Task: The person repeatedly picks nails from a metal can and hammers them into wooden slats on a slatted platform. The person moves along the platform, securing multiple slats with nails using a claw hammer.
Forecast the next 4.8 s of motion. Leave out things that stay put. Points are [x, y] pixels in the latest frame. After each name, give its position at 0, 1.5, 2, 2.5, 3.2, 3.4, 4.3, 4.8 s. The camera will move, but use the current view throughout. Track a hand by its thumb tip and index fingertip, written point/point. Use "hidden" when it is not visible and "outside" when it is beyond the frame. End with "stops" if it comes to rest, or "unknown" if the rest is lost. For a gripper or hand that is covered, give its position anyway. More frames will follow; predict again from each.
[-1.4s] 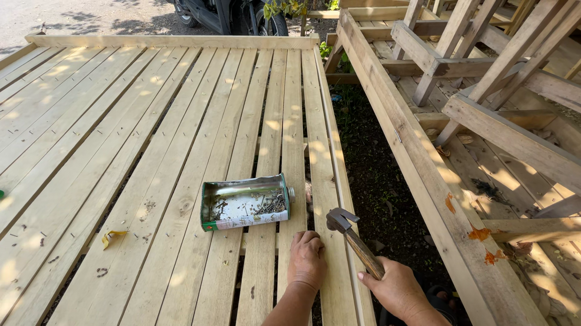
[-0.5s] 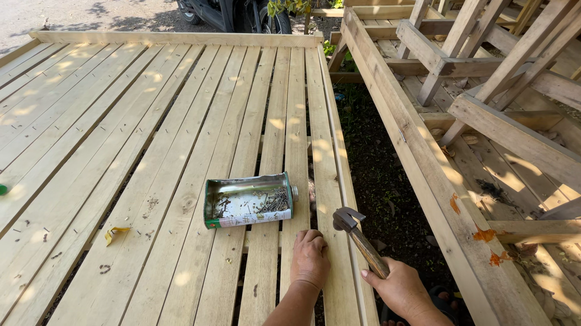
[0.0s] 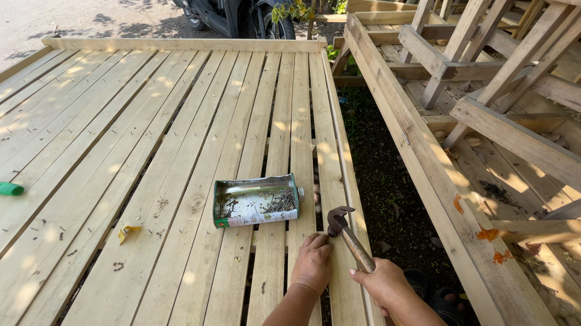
claw hammer with wooden handle: [351, 240] [331, 246] [330, 247] [328, 248] [328, 246] [329, 247] [314, 216] [315, 240]
left hand: [327, 254]/[332, 246] [328, 278]/[323, 270] [327, 276]/[324, 266] [325, 275]/[322, 267] [324, 276]/[322, 267] [323, 276]/[321, 265] [320, 286]/[308, 253] [317, 290]/[302, 258]
right hand: [351, 273]/[362, 280] [330, 277]/[342, 284] [328, 276]/[339, 282] [325, 274]/[338, 281] [327, 278]/[338, 284] [324, 278]/[335, 282] [303, 235]/[315, 242] [312, 270]/[325, 262]

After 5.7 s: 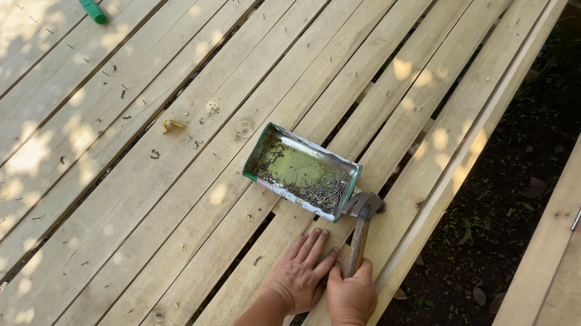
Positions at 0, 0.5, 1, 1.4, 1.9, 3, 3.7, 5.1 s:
claw hammer with wooden handle: [360, 235] [370, 245] [389, 244] [389, 244] [386, 240] [422, 198] [387, 223] [387, 199]
left hand: [327, 283]/[335, 247] [332, 288]/[341, 255] [346, 288]/[355, 256] [346, 287]/[355, 258] [351, 280]/[354, 248] [352, 265]/[351, 234] [364, 270]/[336, 243] [368, 279]/[325, 236]
right hand: [336, 264]/[356, 263] [347, 271]/[363, 274] [366, 264]/[380, 266] [366, 269]/[378, 271] [364, 263]/[381, 266] [439, 241]/[445, 235] [406, 255]/[418, 252] [404, 217]/[419, 211]

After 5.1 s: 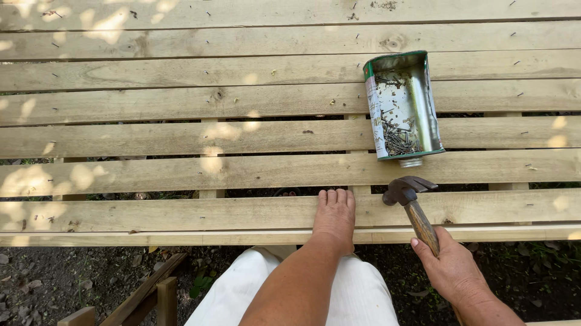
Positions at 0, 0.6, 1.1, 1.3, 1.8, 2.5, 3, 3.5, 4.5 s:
claw hammer with wooden handle: [417, 216] [402, 205] [382, 199] [394, 202] [388, 207] [304, 197] [276, 202] [271, 211] [270, 216]
left hand: [343, 243]/[347, 190] [335, 216]/[320, 199] [337, 214]/[325, 199] [338, 214]/[325, 200] [336, 209]/[323, 194] [228, 191]/[221, 190] [210, 219]/[189, 194] [217, 221]/[209, 206] [215, 221]/[207, 202]
right hand: [416, 237]/[428, 247] [397, 228]/[411, 240] [379, 223]/[391, 234] [390, 226]/[399, 237] [385, 229]/[398, 241] [312, 221]/[328, 224] [282, 225]/[301, 226] [277, 232]/[296, 235] [282, 233]/[297, 230]

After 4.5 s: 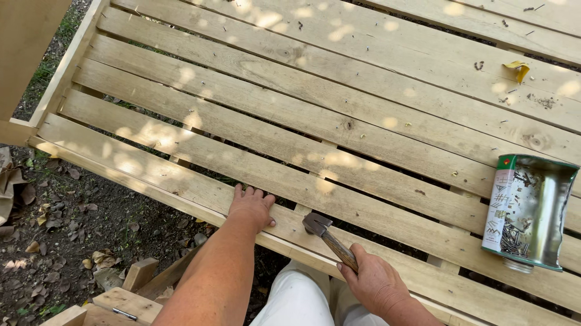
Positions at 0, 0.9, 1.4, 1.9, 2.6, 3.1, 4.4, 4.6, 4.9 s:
claw hammer with wooden handle: [333, 243] [353, 252] [353, 251] [273, 223] [270, 232] [256, 228] [270, 221] [234, 207] [208, 201]
left hand: [275, 223]/[271, 201] [288, 232]/[284, 210] [238, 198]/[239, 195] [230, 200]/[243, 188] [185, 176]/[191, 171] [186, 206]/[189, 191] [166, 187]/[166, 164] [166, 185]/[167, 164] [148, 195]/[161, 163]
right hand: [341, 265]/[355, 267] [354, 272]/[367, 277] [358, 275]/[376, 284] [277, 241]/[296, 244] [278, 251]/[293, 252] [258, 245]/[276, 245] [266, 236]/[279, 233] [234, 225]/[247, 221] [212, 218]/[226, 215]

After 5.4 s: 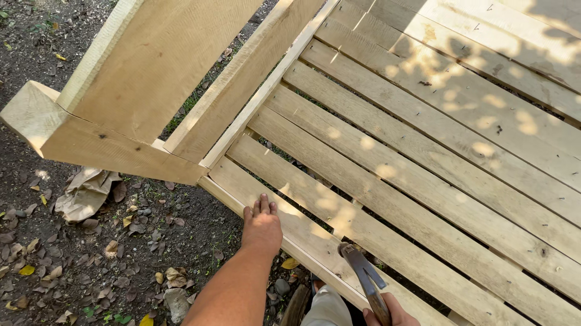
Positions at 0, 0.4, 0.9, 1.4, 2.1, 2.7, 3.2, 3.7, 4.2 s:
claw hammer with wooden handle: [371, 290] [342, 275] [365, 289] [383, 300] [373, 273] [365, 259] [362, 247] [360, 235] [357, 242]
left hand: [271, 223]/[272, 200] [266, 225]/[275, 199] [267, 226]/[273, 199] [287, 235]/[288, 209] [304, 237]/[310, 215] [295, 233]/[293, 209] [295, 224]/[294, 205] [292, 225]/[296, 204] [290, 211]/[279, 201]
right hand: [363, 308]/[374, 301] [348, 304]/[358, 301] [366, 305]/[369, 285] [379, 312]/[384, 307] [389, 299]/[402, 300] [385, 279]/[404, 276] [380, 268]/[392, 266] [379, 257]/[384, 250] [377, 261]/[387, 258]

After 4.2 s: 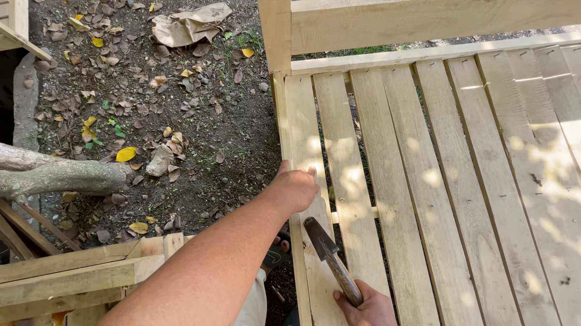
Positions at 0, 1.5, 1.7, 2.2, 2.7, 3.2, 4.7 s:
claw hammer with wooden handle: [336, 264] [344, 234] [350, 244] [336, 246] [330, 242] [391, 247] [383, 265]
left hand: [314, 186]/[311, 172] [315, 158]/[305, 161] [314, 156]/[303, 159] [316, 157]/[303, 160] [316, 174]/[306, 170] [346, 214]/[368, 203] [357, 210]/[365, 212]
right hand: [337, 293]/[347, 300] [342, 265]/[350, 271] [336, 267]/[349, 282] [335, 280]/[341, 287] [336, 285]/[345, 295] [367, 280]/[374, 297] [357, 294]/[360, 310]

